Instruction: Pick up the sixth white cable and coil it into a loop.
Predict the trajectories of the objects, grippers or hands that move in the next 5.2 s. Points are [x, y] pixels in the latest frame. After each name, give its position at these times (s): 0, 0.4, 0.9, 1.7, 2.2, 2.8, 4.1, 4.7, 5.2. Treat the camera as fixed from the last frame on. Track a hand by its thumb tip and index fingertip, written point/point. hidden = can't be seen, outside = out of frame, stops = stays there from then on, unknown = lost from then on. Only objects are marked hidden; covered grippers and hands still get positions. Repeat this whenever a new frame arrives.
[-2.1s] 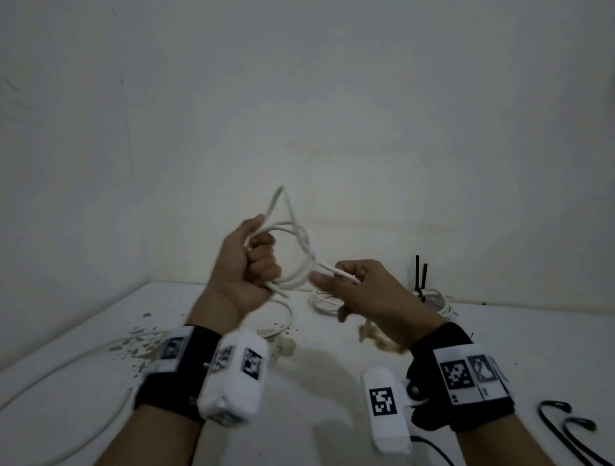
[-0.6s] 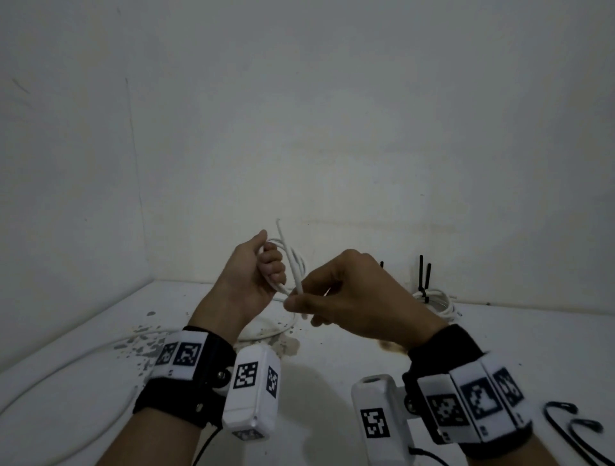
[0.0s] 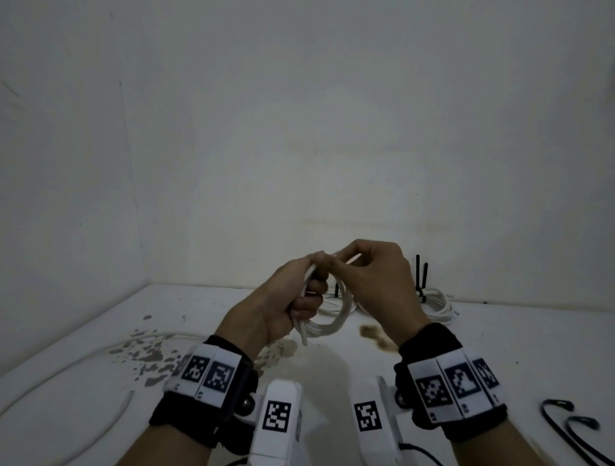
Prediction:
white cable (sixth): [327, 309] [318, 272] [318, 291] [332, 294] [326, 299] [329, 303] [326, 283] [332, 297] [330, 304]
left hand: [319, 250]/[322, 270] [291, 221]/[290, 255] [309, 235]/[301, 264] [301, 239]/[310, 274] [314, 245]/[304, 278] [315, 250]/[311, 284] [301, 238]/[322, 277] [319, 246]/[312, 278] [324, 250]/[310, 279]
right hand: [320, 252]/[336, 264] [342, 246]/[327, 264] [334, 260]/[328, 272] [353, 254]/[345, 253] [342, 276]/[338, 277] [337, 281]/[339, 272] [343, 261]/[334, 263] [343, 253]/[331, 276] [336, 258]/[331, 286]

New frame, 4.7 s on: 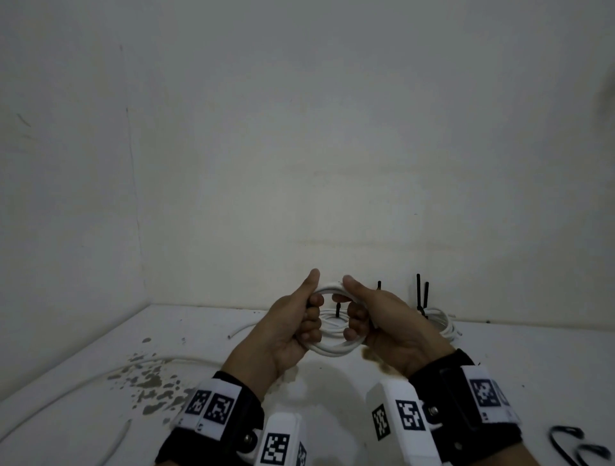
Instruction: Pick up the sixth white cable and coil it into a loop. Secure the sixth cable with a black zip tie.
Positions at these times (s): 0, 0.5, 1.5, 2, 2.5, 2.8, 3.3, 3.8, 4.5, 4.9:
white cable (sixth): [333, 321] [331, 328] [374, 366] [485, 401] [533, 419] [538, 416] [426, 365] [304, 347] [285, 360] [294, 348]
black zip tie: [586, 454] [586, 454] [586, 454] outside outside outside [446, 323] [288, 308] [269, 305] [298, 305]
left hand: [320, 270]/[313, 302] [324, 274]/[311, 303] [360, 316]/[351, 345] [469, 348]/[470, 379] [516, 363]/[519, 393] [520, 359]/[521, 388] [405, 316]/[412, 346] [299, 303]/[309, 320] [283, 306]/[287, 320] [293, 303]/[300, 304]
right hand: [344, 276]/[332, 300] [336, 281]/[332, 310] [439, 314]/[443, 349] [583, 443]/outside [602, 408]/outside [579, 366]/[579, 371] [428, 338]/[427, 334] [305, 326]/[303, 319] [273, 330]/[278, 336] [308, 293]/[305, 282]

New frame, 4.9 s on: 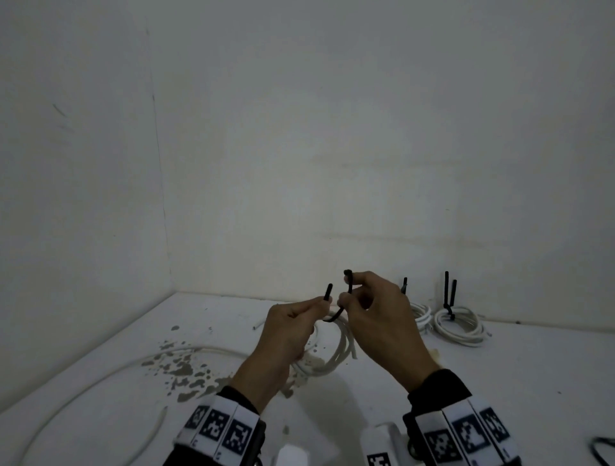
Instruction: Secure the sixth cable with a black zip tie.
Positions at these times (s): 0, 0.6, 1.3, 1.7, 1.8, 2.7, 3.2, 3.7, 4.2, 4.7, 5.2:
white cable (sixth): [327, 346] [325, 351] [322, 349] [320, 350] [320, 350] [321, 348] [316, 345] [319, 343] [334, 345] [352, 357] [350, 359]
black zip tie: [341, 307] [337, 309] [335, 309] [334, 309] [334, 310] [336, 310] [328, 308] [336, 300] [333, 312] [347, 325] [366, 303]
left hand: [326, 301]/[332, 302] [329, 308]/[338, 307] [328, 304]/[335, 306] [326, 306]/[335, 308] [327, 305]/[335, 310] [329, 304]/[338, 306] [324, 296]/[330, 299] [327, 292]/[337, 299] [337, 290]/[342, 310] [345, 301]/[340, 320] [347, 314]/[339, 329]
right hand: [342, 291]/[339, 280] [344, 296]/[336, 288] [344, 296]/[336, 288] [346, 296]/[338, 289] [342, 297]/[337, 293] [346, 295]/[339, 292] [318, 323]/[324, 284] [319, 308]/[328, 289] [333, 291]/[339, 273] [351, 290]/[345, 303] [393, 271]/[381, 283]

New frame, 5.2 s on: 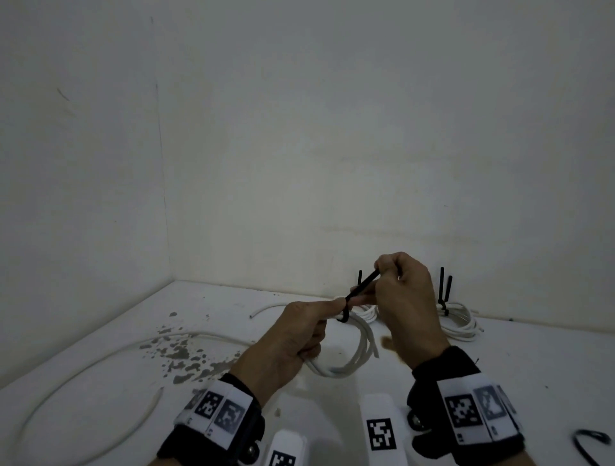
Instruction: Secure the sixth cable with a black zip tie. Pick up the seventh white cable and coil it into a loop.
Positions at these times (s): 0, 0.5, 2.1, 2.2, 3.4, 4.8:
white cable (sixth): [340, 344] [348, 348] [354, 309] [356, 304] [352, 301] [352, 301]
black zip tie: [357, 290] [364, 288] [357, 278] [358, 273] [348, 268] [348, 268]
white cable (seventh): [102, 359] [102, 359] [102, 359] [102, 359] [102, 359] [143, 293]
left hand: [340, 303]/[332, 316] [343, 305]/[353, 314] [334, 295]/[338, 295] [339, 293]/[341, 294] [254, 317]/[253, 321] [101, 313]/[98, 338]
right hand: [386, 261]/[374, 273] [392, 247]/[381, 266] [379, 309]/[377, 306] [382, 301]/[380, 299] [289, 330]/[289, 333] [135, 240]/[149, 247]

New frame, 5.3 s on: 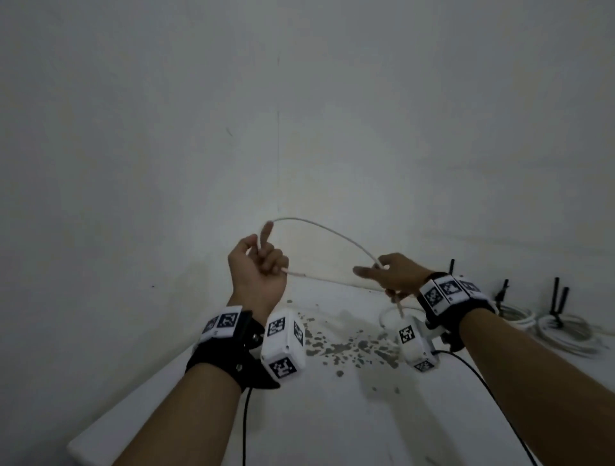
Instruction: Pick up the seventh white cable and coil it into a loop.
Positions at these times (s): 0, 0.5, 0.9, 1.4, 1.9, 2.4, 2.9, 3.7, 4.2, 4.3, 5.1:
white cable (seventh): [327, 229] [367, 286] [412, 273] [419, 289] [437, 297] [433, 284] [425, 303] [400, 311] [403, 308] [388, 293] [364, 301]
left hand: [261, 239]/[275, 229] [378, 207]/[390, 203] [443, 266]/[461, 280] [441, 258]/[425, 287] [453, 251]/[438, 287] [446, 253]/[420, 282] [444, 275]/[436, 282] [409, 272]/[397, 290] [403, 275]/[409, 285] [384, 260]/[391, 270] [377, 262]/[374, 274]
right hand: [355, 259]/[371, 277] [415, 316]/[453, 346] [476, 258]/[483, 275] [493, 280]/[476, 279] [467, 289]/[461, 274] [473, 269]/[493, 264] [467, 277]/[464, 283] [488, 271]/[496, 287] [498, 269]/[525, 286] [505, 251]/[496, 269] [486, 285]/[517, 313]

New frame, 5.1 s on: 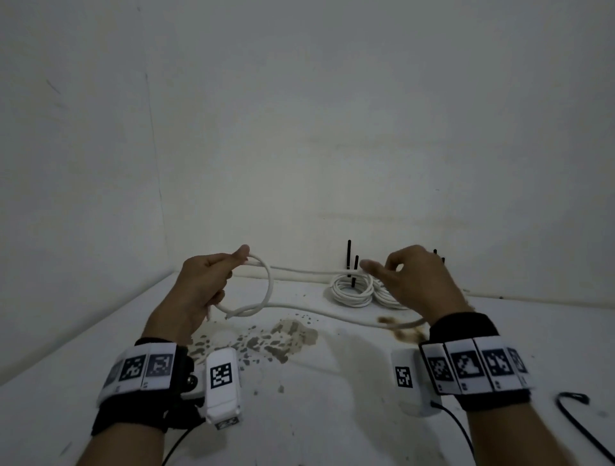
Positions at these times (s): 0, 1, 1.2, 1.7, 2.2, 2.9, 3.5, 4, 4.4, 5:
white cable (seventh): [267, 292] [306, 300] [309, 302] [310, 286] [274, 266] [269, 271] [297, 293] [316, 297] [314, 282] [309, 275]
left hand: [248, 245]/[250, 260] [307, 260]/[311, 286] [312, 266]/[302, 296] [300, 249]/[283, 272] [231, 253]/[235, 259] [229, 253]/[235, 251] [265, 257]/[273, 263] [314, 268]/[322, 286] [295, 242]/[290, 274] [270, 238]/[268, 265]
right hand: [360, 260]/[390, 286] [323, 269]/[318, 281] [325, 271]/[329, 276] [326, 262]/[336, 269] [366, 279]/[357, 277] [327, 301]/[321, 293] [311, 254]/[312, 275] [324, 257]/[321, 277] [339, 262]/[368, 285] [345, 295]/[341, 306]

